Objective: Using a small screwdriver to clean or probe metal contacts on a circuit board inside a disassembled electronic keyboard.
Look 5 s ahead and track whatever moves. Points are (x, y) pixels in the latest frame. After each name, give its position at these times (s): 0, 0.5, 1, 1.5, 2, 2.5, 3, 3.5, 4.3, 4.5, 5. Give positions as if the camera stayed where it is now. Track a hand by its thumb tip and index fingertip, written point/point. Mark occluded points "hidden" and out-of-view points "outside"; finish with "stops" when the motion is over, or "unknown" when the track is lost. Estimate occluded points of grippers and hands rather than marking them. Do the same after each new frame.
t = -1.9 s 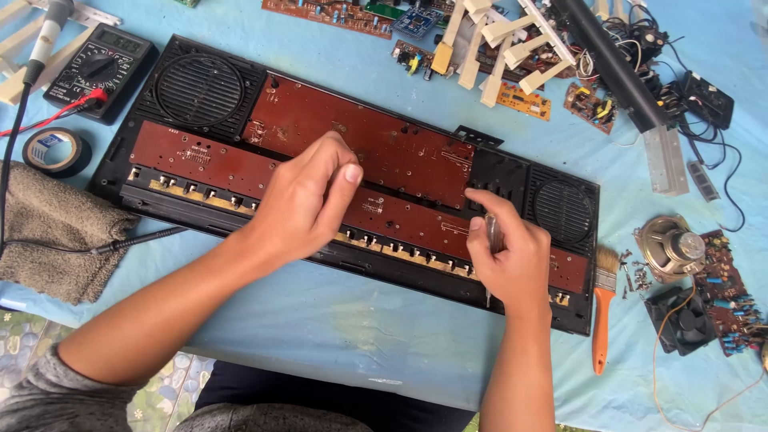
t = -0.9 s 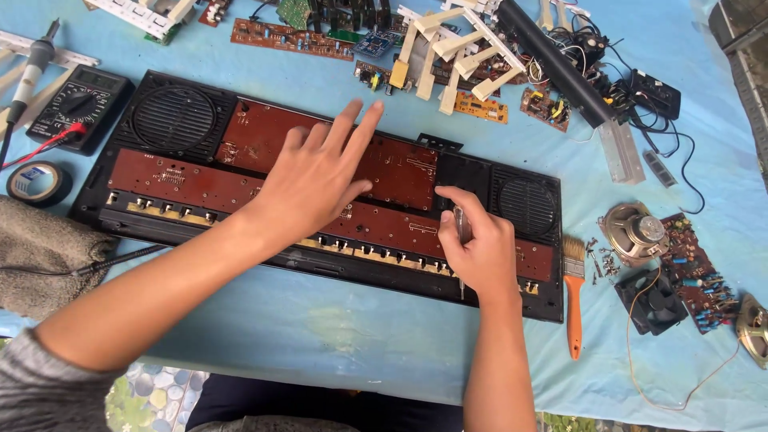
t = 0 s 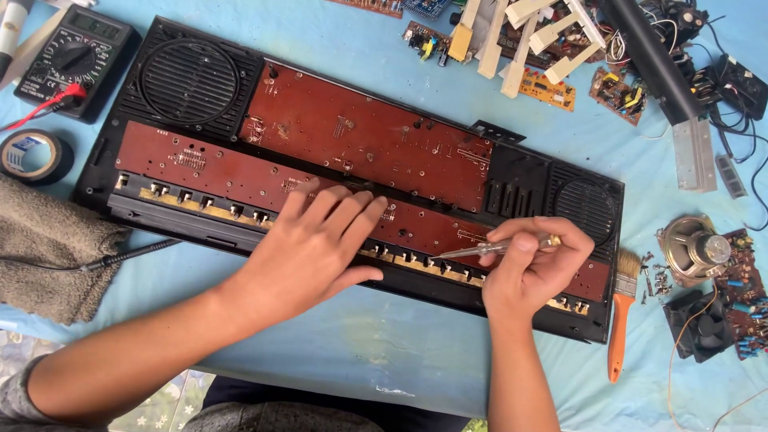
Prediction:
clear-handled tester screwdriver: (494, 248) (480, 231) (475, 231) (481, 231) (479, 233) (483, 235) (484, 237) (484, 242) stops
left hand: (384, 278)/(377, 200) (392, 269)/(392, 216) (393, 264)/(394, 205) (395, 268)/(389, 212) (402, 277)/(400, 207) (400, 264)/(393, 205) (399, 266)/(396, 210) (401, 263)/(400, 204) (381, 248)/(370, 162) (383, 271)/(375, 165) (380, 268)/(373, 170)
right hand: (530, 235)/(542, 227) (509, 227)/(530, 217) (500, 230)/(525, 218) (506, 231)/(533, 219) (507, 231)/(530, 221) (510, 233)/(534, 224) (512, 235)/(538, 226) (511, 236)/(538, 225) (512, 238)/(539, 227) stops

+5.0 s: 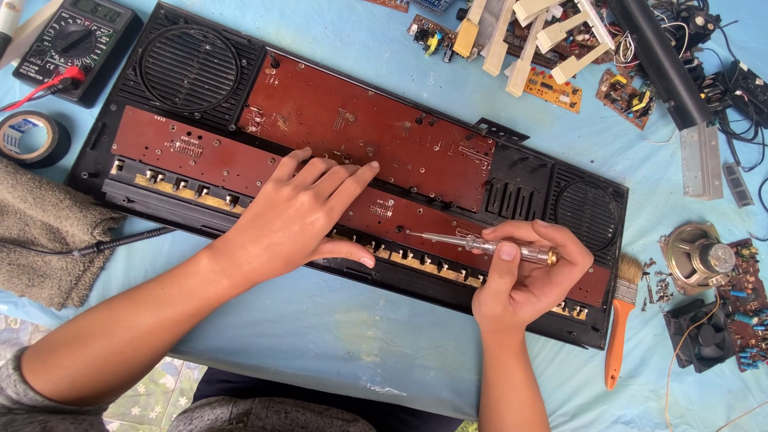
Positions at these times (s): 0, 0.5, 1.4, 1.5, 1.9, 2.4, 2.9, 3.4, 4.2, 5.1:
clear-handled tester screwdriver: (482, 245) (483, 244) (482, 244) (483, 244) (483, 244) (469, 234) (468, 233) (478, 233) (446, 247) (449, 243)
right hand: (512, 242)/(539, 233) (511, 242)/(539, 233) (512, 240)/(540, 231) (511, 240)/(539, 231) (512, 239)/(539, 231) (490, 231)/(513, 216) (490, 229)/(512, 214) (508, 228)/(531, 214) (451, 246)/(496, 240) (468, 254)/(489, 224)

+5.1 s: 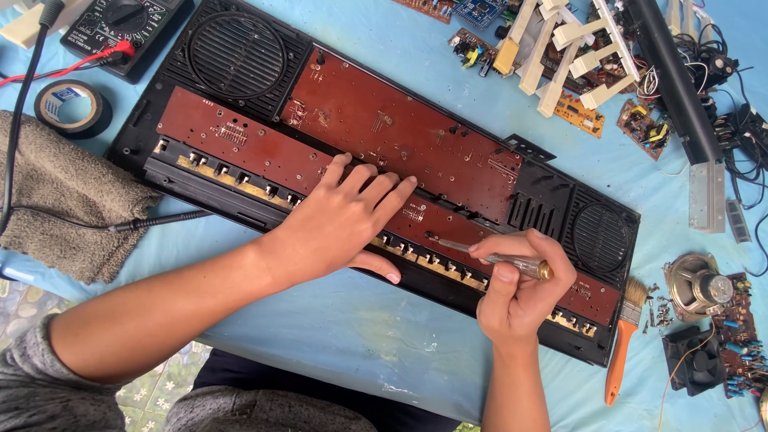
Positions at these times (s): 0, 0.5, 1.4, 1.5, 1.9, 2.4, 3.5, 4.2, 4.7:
clear-handled tester screwdriver: (490, 254) (476, 268) (465, 236) (465, 234) (467, 244) (464, 248) (471, 255) (476, 243) (467, 249)
left hand: (401, 282)/(408, 176) (400, 281)/(408, 177) (399, 280)/(404, 176) (400, 279)/(406, 175) (399, 277)/(406, 174) (400, 277)/(403, 173) (387, 276)/(399, 188) stops
right hand: (509, 267)/(531, 240) (485, 282)/(490, 267) (463, 237)/(481, 203) (469, 240)/(495, 196) (445, 241)/(478, 238) (440, 248)/(458, 231) (439, 247)/(474, 241) (457, 240)/(457, 218) (443, 249)/(445, 228)

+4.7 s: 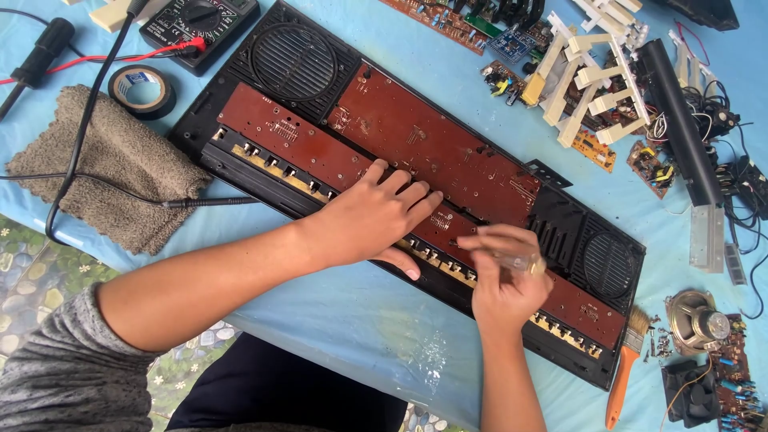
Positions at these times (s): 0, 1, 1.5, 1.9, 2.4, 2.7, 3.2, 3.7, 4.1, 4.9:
clear-handled tester screwdriver: (499, 254) (509, 264) (523, 265) (521, 262) (524, 260) (524, 260) (523, 262) (523, 262) (520, 260) (494, 254)
right hand: (478, 251)/(478, 234) (493, 254)/(488, 241) (516, 257)/(512, 244) (516, 258)/(509, 244) (521, 258)/(511, 243) (525, 257)/(520, 243) (523, 258)/(521, 248) (524, 258)/(522, 247) (522, 258)/(518, 246) (493, 253)/(485, 247)

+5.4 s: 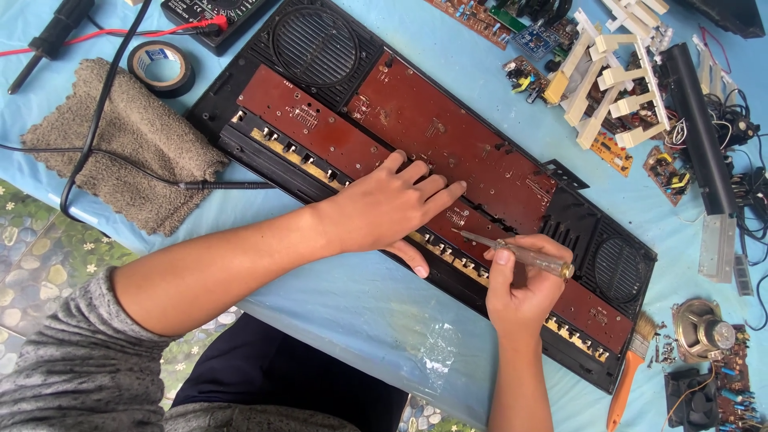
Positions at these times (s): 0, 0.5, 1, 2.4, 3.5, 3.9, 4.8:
clear-handled tester screwdriver: (512, 251) (512, 239) (509, 254) (515, 259) (489, 240) (429, 209) (505, 263)
left hand: (424, 281)/(455, 187) (425, 280)/(455, 189) (426, 275)/(454, 190) (426, 274)/(451, 192) (425, 276)/(450, 192) (425, 273)/(418, 203) (430, 270)/(458, 180)
right hand: (506, 247)/(514, 241) (502, 244)/(522, 216) (502, 245)/(577, 238) (553, 268)/(539, 265) (475, 233)/(493, 225) (413, 201)/(427, 198) (519, 273)/(525, 268)

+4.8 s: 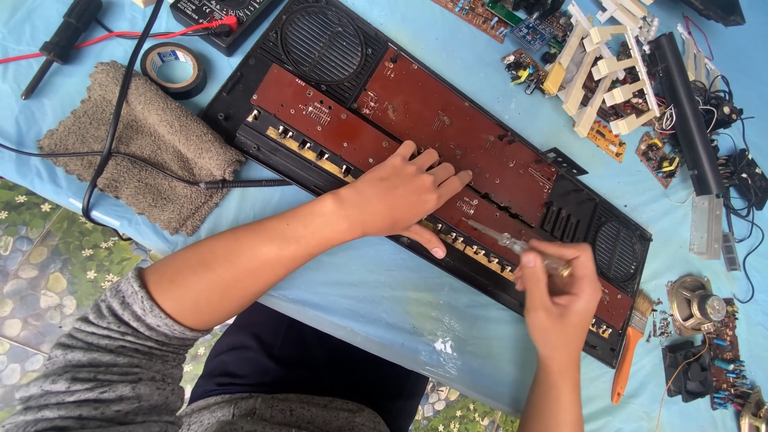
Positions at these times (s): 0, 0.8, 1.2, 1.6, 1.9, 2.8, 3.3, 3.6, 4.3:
clear-handled tester screwdriver: (516, 245) (512, 186) (509, 246) (516, 188) (442, 223) (517, 203) (525, 224) (586, 237) (527, 215)
left hand: (443, 256)/(467, 169) (445, 260)/(461, 175) (444, 259)/(459, 176) (445, 258)/(459, 174) (438, 244)/(455, 173) (444, 255)/(459, 174) (442, 256)/(460, 173) (441, 251)/(465, 166) (425, 125)/(417, 109)
right hand: (530, 253)/(535, 249) (520, 170)/(521, 178) (516, 253)/(517, 241) (525, 168)/(525, 173) (417, 225)/(440, 218) (532, 194)/(520, 177) (533, 220)/(554, 223) (631, 245)/(628, 229) (550, 227)/(562, 223)

